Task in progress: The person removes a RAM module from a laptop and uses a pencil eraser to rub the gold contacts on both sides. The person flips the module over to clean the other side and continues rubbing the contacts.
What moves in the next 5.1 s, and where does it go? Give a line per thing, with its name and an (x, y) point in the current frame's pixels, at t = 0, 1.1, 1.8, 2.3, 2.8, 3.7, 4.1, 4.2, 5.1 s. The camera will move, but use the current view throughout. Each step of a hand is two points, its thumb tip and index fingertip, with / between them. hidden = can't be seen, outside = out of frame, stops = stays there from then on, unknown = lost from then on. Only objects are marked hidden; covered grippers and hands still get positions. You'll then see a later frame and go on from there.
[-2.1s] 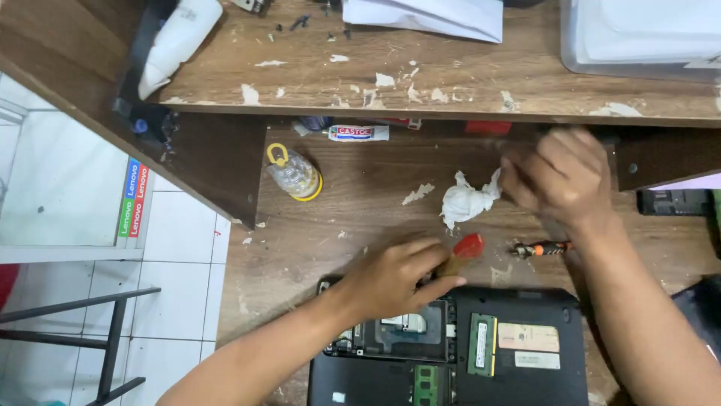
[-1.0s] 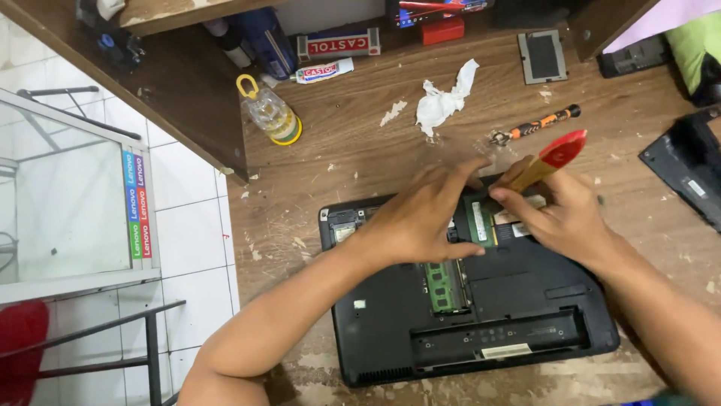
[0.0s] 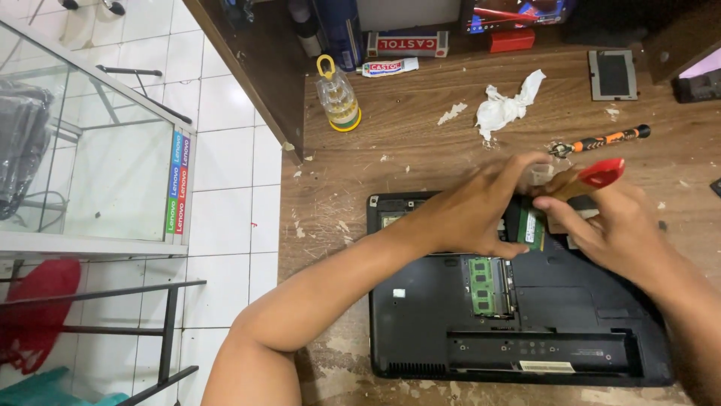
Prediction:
wooden brush with red-tipped handle: (576, 185) (598, 187) (616, 197) (600, 192) (576, 210) (590, 203) (580, 219) (569, 214) (572, 219)
green RAM module with white label: (532, 228) (531, 223) (532, 220) (530, 220) (531, 219) (534, 218) (532, 216) stops
right hand: (543, 210)/(549, 183) (558, 194)/(572, 196) (572, 197)/(583, 188) (570, 199)/(576, 204) (536, 217)/(546, 212) (547, 210)/(558, 212) (533, 222)/(545, 216) (532, 222)/(545, 221) (532, 224)/(536, 221)

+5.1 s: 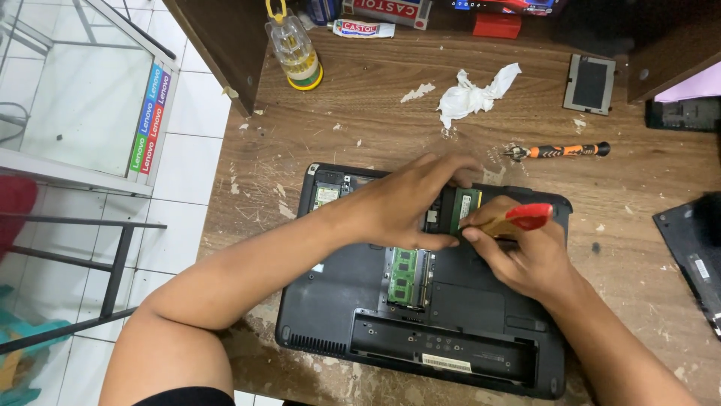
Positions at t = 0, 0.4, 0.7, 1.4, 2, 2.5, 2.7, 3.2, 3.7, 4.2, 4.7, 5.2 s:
wooden brush with red-tipped handle: (501, 224) (500, 216) (505, 219) (518, 196) (541, 184) (543, 181) (535, 187) (528, 189) (530, 190) (503, 212) (510, 208) (505, 220)
right hand: (464, 222)/(468, 220) (474, 225)/(485, 224) (464, 221)/(477, 220) (490, 198)/(496, 204) (514, 179)/(511, 175) (501, 185)/(501, 186) (496, 190)/(497, 192) (491, 195)/(491, 199) (492, 192)/(493, 191) (470, 220)/(474, 218) (470, 220)/(478, 216) (463, 225)/(471, 222)

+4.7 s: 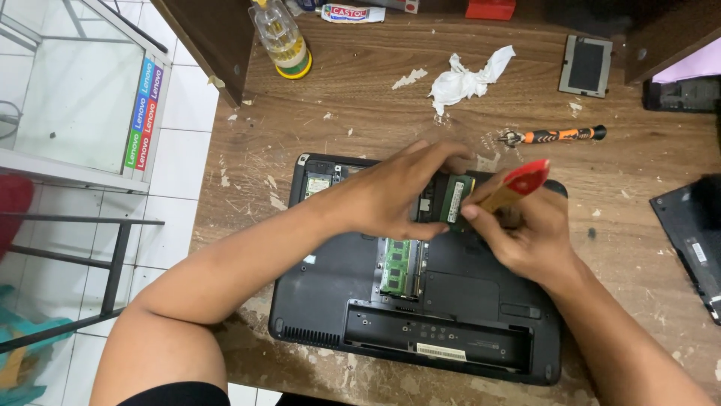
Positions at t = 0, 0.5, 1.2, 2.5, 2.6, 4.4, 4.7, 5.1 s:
wooden brush with red-tipped handle: (502, 195) (497, 207) (498, 216) (515, 193) (499, 203) (532, 196) (540, 191) (544, 201)
green RAM module with white label: (456, 202) (458, 202) (443, 215) (447, 215) stops
left hand: (442, 228)/(472, 152) (444, 228)/(472, 152) (440, 248)/(447, 202) (443, 232)/(444, 203) (443, 231)/(444, 204) unknown
right hand: (462, 208)/(470, 204) (455, 213)/(462, 210) (454, 224)/(461, 216) (479, 198)/(479, 199) (466, 211)/(468, 208) (479, 199)/(492, 195) (482, 195)/(495, 191) (481, 204)/(495, 193)

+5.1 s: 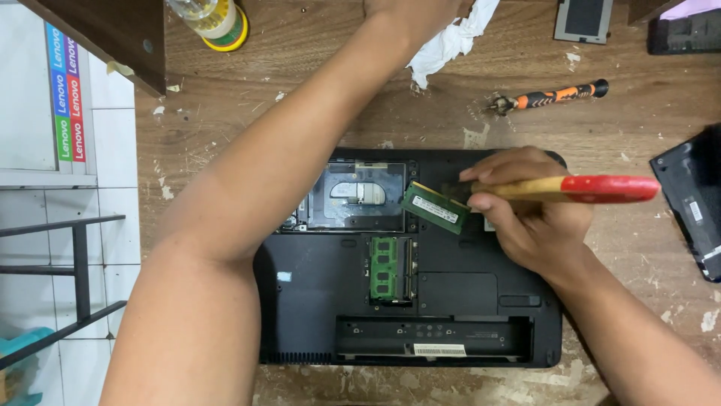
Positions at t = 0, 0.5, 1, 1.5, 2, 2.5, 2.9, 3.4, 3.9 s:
wooden brush with red-tipped handle: (545, 189) (523, 179) (551, 175) (537, 178) (559, 175) (523, 192) (521, 190) (516, 191) (508, 197)
green RAM module with white label: (435, 209) (435, 209) (438, 202) (435, 193) (442, 208) (436, 207) (434, 200) stops
right hand: (471, 196)/(487, 182) (462, 182)/(477, 174) (476, 182)/(491, 182) (472, 183)/(489, 173) (480, 181)/(498, 162) (471, 194)/(480, 184) (468, 193)/(481, 178) (469, 195)/(482, 188) (466, 204)/(474, 206)

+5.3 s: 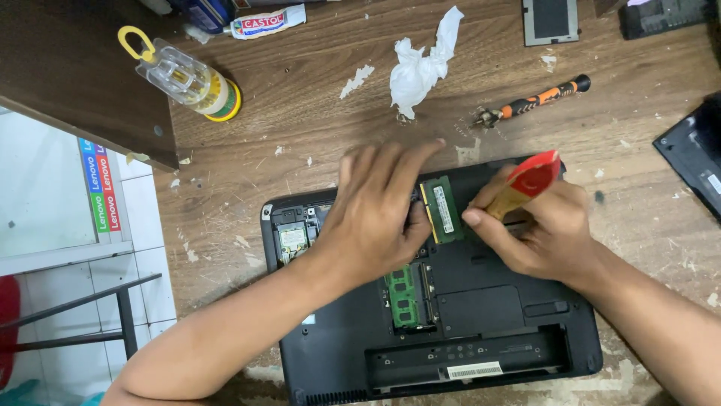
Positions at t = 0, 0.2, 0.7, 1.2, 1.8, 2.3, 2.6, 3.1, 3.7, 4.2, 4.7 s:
wooden brush with red-tipped handle: (508, 197) (543, 185) (524, 190) (543, 169) (520, 175) (530, 243) (520, 251) (502, 255) (530, 258) (547, 262) (554, 260)
green RAM module with white label: (442, 210) (444, 210) (448, 227) (448, 229) (451, 242) (444, 265) (444, 261) (442, 258) (452, 268) (449, 269) (454, 276)
left hand: (411, 206)/(440, 149) (447, 240)/(449, 159) (451, 262)/(465, 167) (453, 264)/(466, 173) (452, 267)/(473, 179) (455, 283)/(457, 214) (446, 298)/(462, 215) (446, 291)/(456, 200) (452, 305)/(467, 215) (446, 305)/(463, 213) (450, 306)/(463, 225)
right hand: (467, 209)/(482, 210) (486, 204)/(498, 200) (472, 196)/(484, 184) (485, 181)/(491, 176) (471, 197)/(478, 183) (464, 259)/(466, 244) (458, 266)/(460, 251) (456, 269)/(450, 256) (462, 269)/(457, 250) (467, 264)/(463, 244) (475, 258)/(477, 244)

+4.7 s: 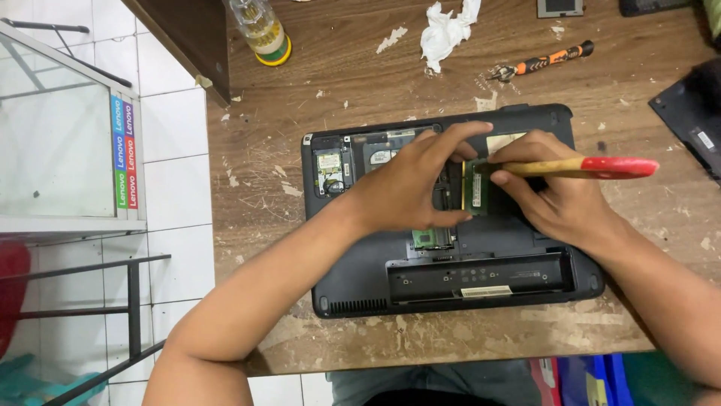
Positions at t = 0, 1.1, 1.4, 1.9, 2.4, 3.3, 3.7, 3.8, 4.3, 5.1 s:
wooden brush with red-tipped handle: (566, 168) (543, 169) (545, 193) (553, 198) (542, 190) (546, 186) (550, 187) (536, 184) (548, 209) (544, 208)
left hand: (471, 223)/(489, 133) (470, 221)/(485, 139) (471, 221)/(485, 144) stops
right hand: (495, 174)/(497, 162) (493, 176)/(495, 174) (486, 199)/(485, 184) (486, 211)/(487, 199) (483, 194)/(480, 179) (489, 179)/(484, 165) (489, 181)/(486, 168) (488, 192)/(487, 186) (485, 210)/(480, 194) (484, 210)/(479, 194)

